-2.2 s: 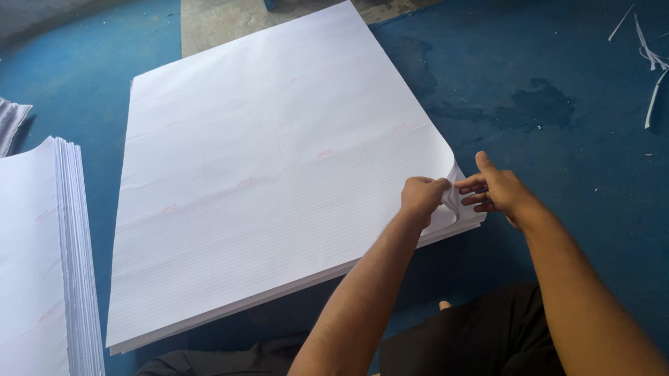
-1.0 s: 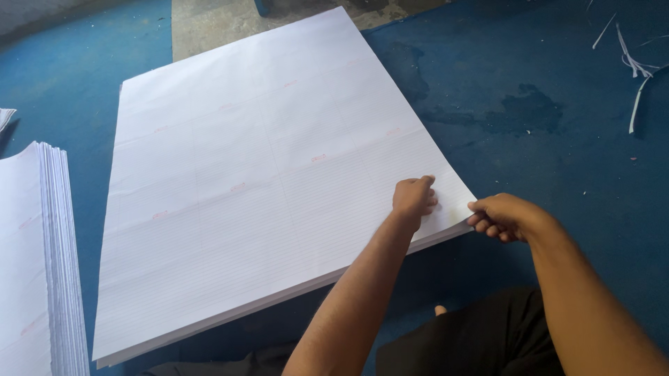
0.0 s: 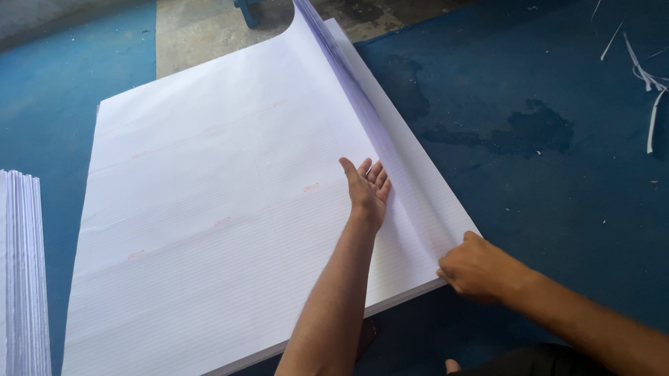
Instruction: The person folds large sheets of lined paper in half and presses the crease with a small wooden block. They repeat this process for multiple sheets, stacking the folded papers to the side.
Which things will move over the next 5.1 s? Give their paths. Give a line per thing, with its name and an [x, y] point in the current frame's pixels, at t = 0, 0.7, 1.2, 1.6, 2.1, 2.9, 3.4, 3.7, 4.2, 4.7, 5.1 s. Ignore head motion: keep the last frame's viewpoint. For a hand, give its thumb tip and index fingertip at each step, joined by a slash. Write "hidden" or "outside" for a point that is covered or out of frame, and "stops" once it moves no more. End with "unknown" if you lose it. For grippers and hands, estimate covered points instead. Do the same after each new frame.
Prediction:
left hand: [342, 162]/[369, 163] [336, 152]/[364, 155] [356, 131]/[370, 137] [374, 134]/[362, 139] [375, 137]/[364, 139] [378, 155]/[369, 127] [376, 151]/[380, 136] [379, 135]/[383, 138] [388, 139]/[379, 136] [385, 143]/[381, 137] [383, 148]/[385, 132]
right hand: [438, 277]/[464, 285] [455, 282]/[485, 286] [450, 275]/[476, 280] [452, 273]/[477, 279] stops

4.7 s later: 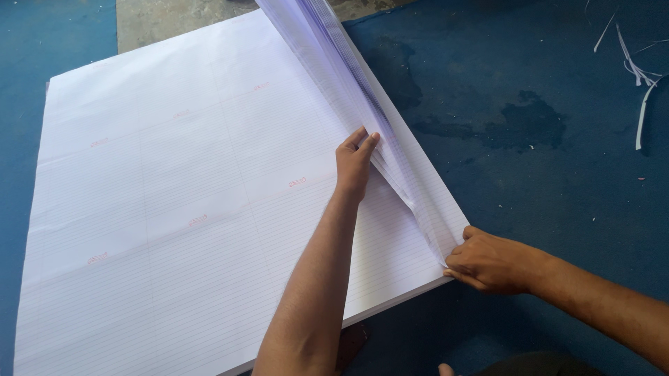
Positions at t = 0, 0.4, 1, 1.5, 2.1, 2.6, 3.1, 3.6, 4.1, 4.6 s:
left hand: [375, 136]/[370, 128] [372, 141]/[376, 124] [383, 129]/[376, 128] [379, 135]/[379, 135] [381, 135]/[383, 139] [381, 134]/[382, 142] [377, 140]/[358, 108] [389, 129]/[386, 129] [387, 130]/[384, 130] [384, 133]/[386, 137]

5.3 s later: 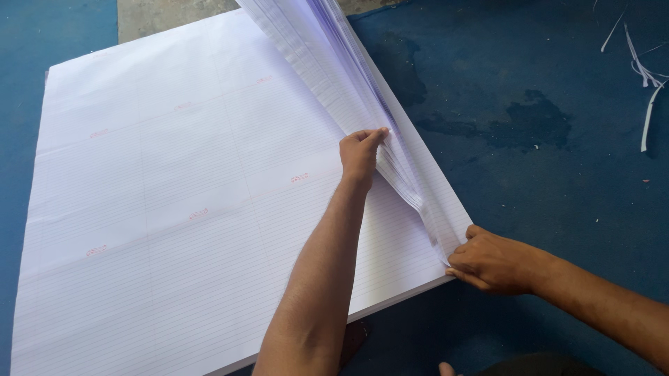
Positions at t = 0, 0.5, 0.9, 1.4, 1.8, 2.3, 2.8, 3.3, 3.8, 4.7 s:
bunch of large lined paper sheets: [223, 187] [221, 187] [222, 188] [220, 188] [222, 187] [229, 182] [237, 165] stops
left hand: [385, 129]/[385, 137] [381, 132]/[380, 141] [380, 135]/[386, 126] [385, 126]/[385, 131] [377, 132]/[383, 139] [375, 129]/[380, 140] [369, 118]/[345, 117] [372, 128]/[372, 128] [422, 263]/[446, 277] [143, 327]/[165, 316]
right hand: [448, 276]/[470, 282] [447, 276]/[465, 282] [447, 277]/[466, 282] [446, 277]/[464, 281] [446, 279]/[463, 282] [437, 185]/[445, 185] [441, 166]/[443, 172] [442, 201]/[444, 197] [444, 193]/[440, 193] [451, 197]/[454, 196]

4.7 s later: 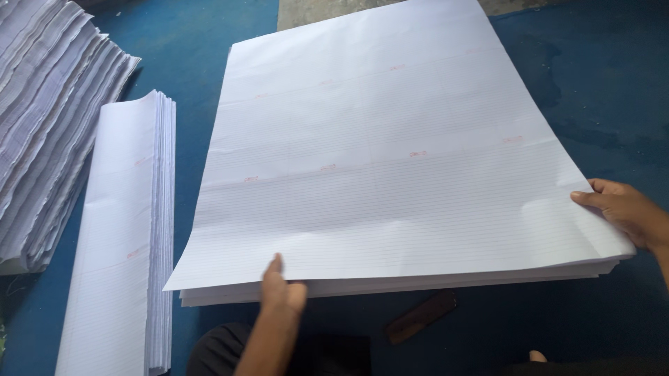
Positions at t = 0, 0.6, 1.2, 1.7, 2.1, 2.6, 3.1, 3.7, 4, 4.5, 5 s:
bunch of large lined paper sheets: [364, 136] [366, 125] [370, 125] [377, 125] [388, 131] [406, 133] [405, 131] [412, 130] [407, 132] [407, 139] [379, 144]
left hand: [276, 256]/[288, 254] [170, 245]/[188, 256] [191, 216]/[194, 223] [196, 214]/[204, 221] [208, 221]/[215, 225] [223, 222]/[224, 225] [229, 225]/[217, 224] [246, 209]/[248, 196] [255, 205]/[248, 189] [290, 187]/[288, 179] [337, 143]/[340, 157]
right hand: [574, 194]/[575, 196] [574, 152]/[577, 159] [563, 139]/[572, 157] [574, 141]/[581, 157] [573, 138]/[581, 154] [565, 124]/[576, 137] [569, 101]/[583, 111] [535, 84]/[549, 91] [474, 85]/[488, 93] [387, 138]/[396, 142] [337, 163]/[343, 169]

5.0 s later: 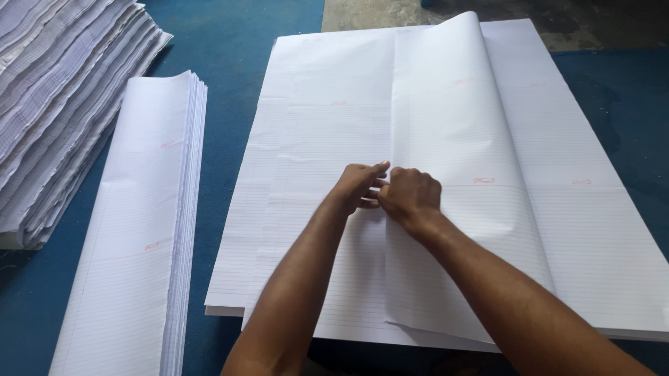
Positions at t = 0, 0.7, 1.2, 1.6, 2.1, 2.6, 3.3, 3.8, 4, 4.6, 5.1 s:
bunch of large lined paper sheets: [434, 172] [403, 163] [382, 166] [370, 169] stops
left hand: [387, 164]/[383, 178] [347, 174]/[343, 171] [306, 177]/[298, 175] [293, 176]/[281, 175] [286, 175]/[280, 176] [283, 178]/[281, 177] [286, 178]/[278, 179] [283, 176]/[277, 177] [278, 174]/[276, 176] [287, 173]/[293, 173] [326, 190]/[310, 165]
right hand: [388, 187]/[393, 194] [390, 176]/[400, 161] [428, 172]/[460, 141] [423, 177]/[450, 144] [415, 180]/[443, 146] [416, 179]/[442, 146] [439, 161]/[454, 144] [433, 167]/[451, 141] [433, 168]/[450, 142] [430, 174]/[434, 152] [428, 217]/[431, 193]

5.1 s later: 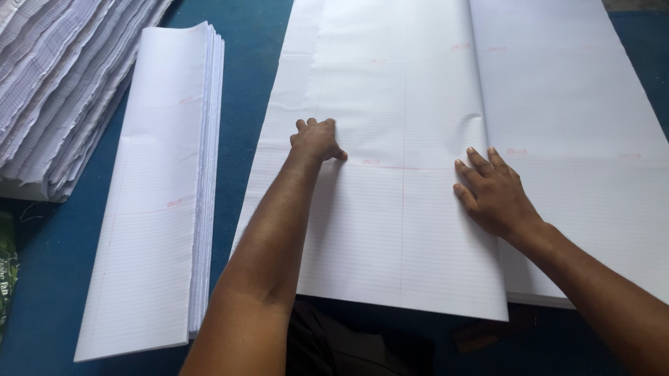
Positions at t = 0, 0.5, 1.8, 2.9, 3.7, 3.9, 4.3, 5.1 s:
small dark wooden block: [492, 331] [492, 331] [502, 330] [468, 138] [466, 161] [470, 154] [478, 125] [471, 90]
left hand: [349, 158]/[333, 131] [337, 145]/[350, 128] [337, 150]/[348, 129] [370, 149]/[353, 114] [370, 153]/[349, 112] [371, 153]/[349, 110] [370, 154]/[348, 109] [368, 157]/[357, 104]
right hand: [458, 189]/[461, 164] [497, 247]/[507, 240] [515, 337]/[504, 336] [471, 152]/[458, 126] [469, 171]/[455, 152] [474, 166]/[460, 144] [482, 136]/[469, 117] [475, 102]/[464, 85]

